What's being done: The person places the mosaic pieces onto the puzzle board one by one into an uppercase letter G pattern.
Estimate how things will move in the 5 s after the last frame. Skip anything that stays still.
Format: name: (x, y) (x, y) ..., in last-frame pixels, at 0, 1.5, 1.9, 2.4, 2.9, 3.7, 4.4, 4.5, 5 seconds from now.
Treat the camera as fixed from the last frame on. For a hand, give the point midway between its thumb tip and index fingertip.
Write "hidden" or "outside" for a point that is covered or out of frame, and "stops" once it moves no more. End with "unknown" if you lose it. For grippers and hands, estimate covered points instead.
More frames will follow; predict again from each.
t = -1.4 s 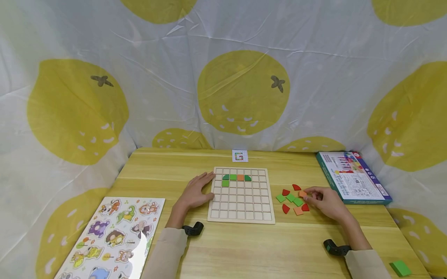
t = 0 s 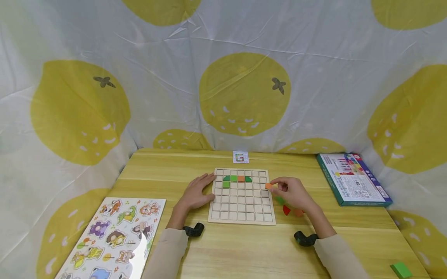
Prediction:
orange square tile: (269, 187) (227, 190) stops
right hand: (266, 189) (223, 191) (222, 191) (225, 190) (244, 188) (276, 195) (278, 199) stops

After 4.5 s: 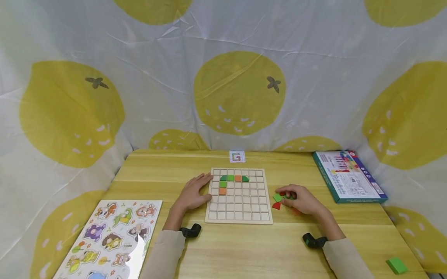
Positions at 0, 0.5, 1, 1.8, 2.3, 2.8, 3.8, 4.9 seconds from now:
green square tile: (278, 198) (277, 196) (271, 191) (246, 192) (230, 195) (223, 198) stops
right hand: (274, 198) (274, 197) (268, 194) (242, 194) (226, 198) (219, 200) (221, 199) (262, 195)

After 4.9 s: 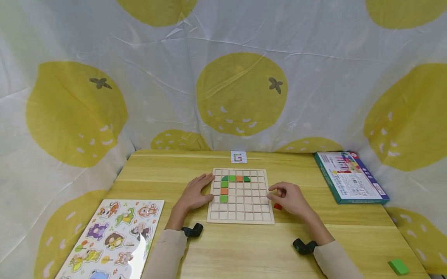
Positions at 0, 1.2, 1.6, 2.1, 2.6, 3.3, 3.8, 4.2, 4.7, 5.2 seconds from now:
red quarter-circle tile: (278, 207) (282, 204) (280, 202) (279, 201) (276, 196) (257, 194) (241, 198) (230, 203) (224, 206) (224, 206)
right hand: (264, 195) (280, 207) (277, 205) (278, 204) (274, 200) (255, 198) (239, 202) (228, 206) (221, 209) (220, 209)

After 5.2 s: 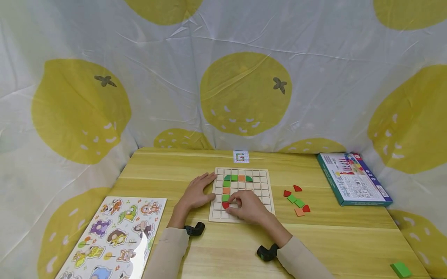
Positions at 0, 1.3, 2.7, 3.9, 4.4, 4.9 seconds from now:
green square tile: (292, 198) hidden (293, 198) (287, 194) (275, 194) (259, 195)
right hand: (222, 208) (258, 198) (289, 200) (283, 196) (271, 196) (256, 198)

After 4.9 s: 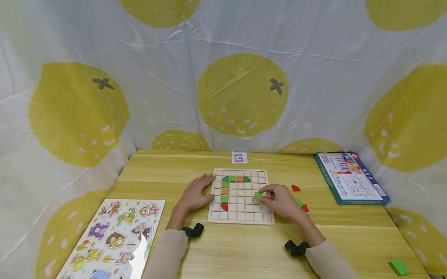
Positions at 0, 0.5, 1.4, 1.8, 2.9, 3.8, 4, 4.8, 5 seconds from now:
green square tile: (258, 195) (246, 200) (233, 206) stops
right hand: (254, 198) (241, 203) (229, 209) (228, 209) (265, 199) (293, 210) (294, 213) (294, 211) (292, 210)

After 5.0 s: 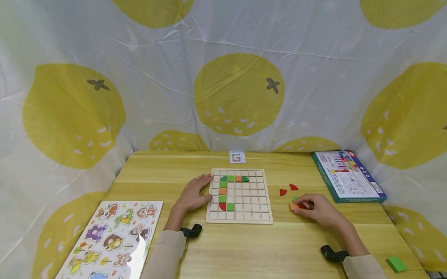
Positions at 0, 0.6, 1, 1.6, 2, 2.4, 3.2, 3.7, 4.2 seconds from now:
orange square tile: (294, 207) (280, 200) (268, 199) (248, 202) (242, 205) (239, 207) stops
right hand: (290, 209) (276, 203) (263, 201) (244, 205) (238, 208) (235, 210) (238, 206) (259, 198) (275, 195)

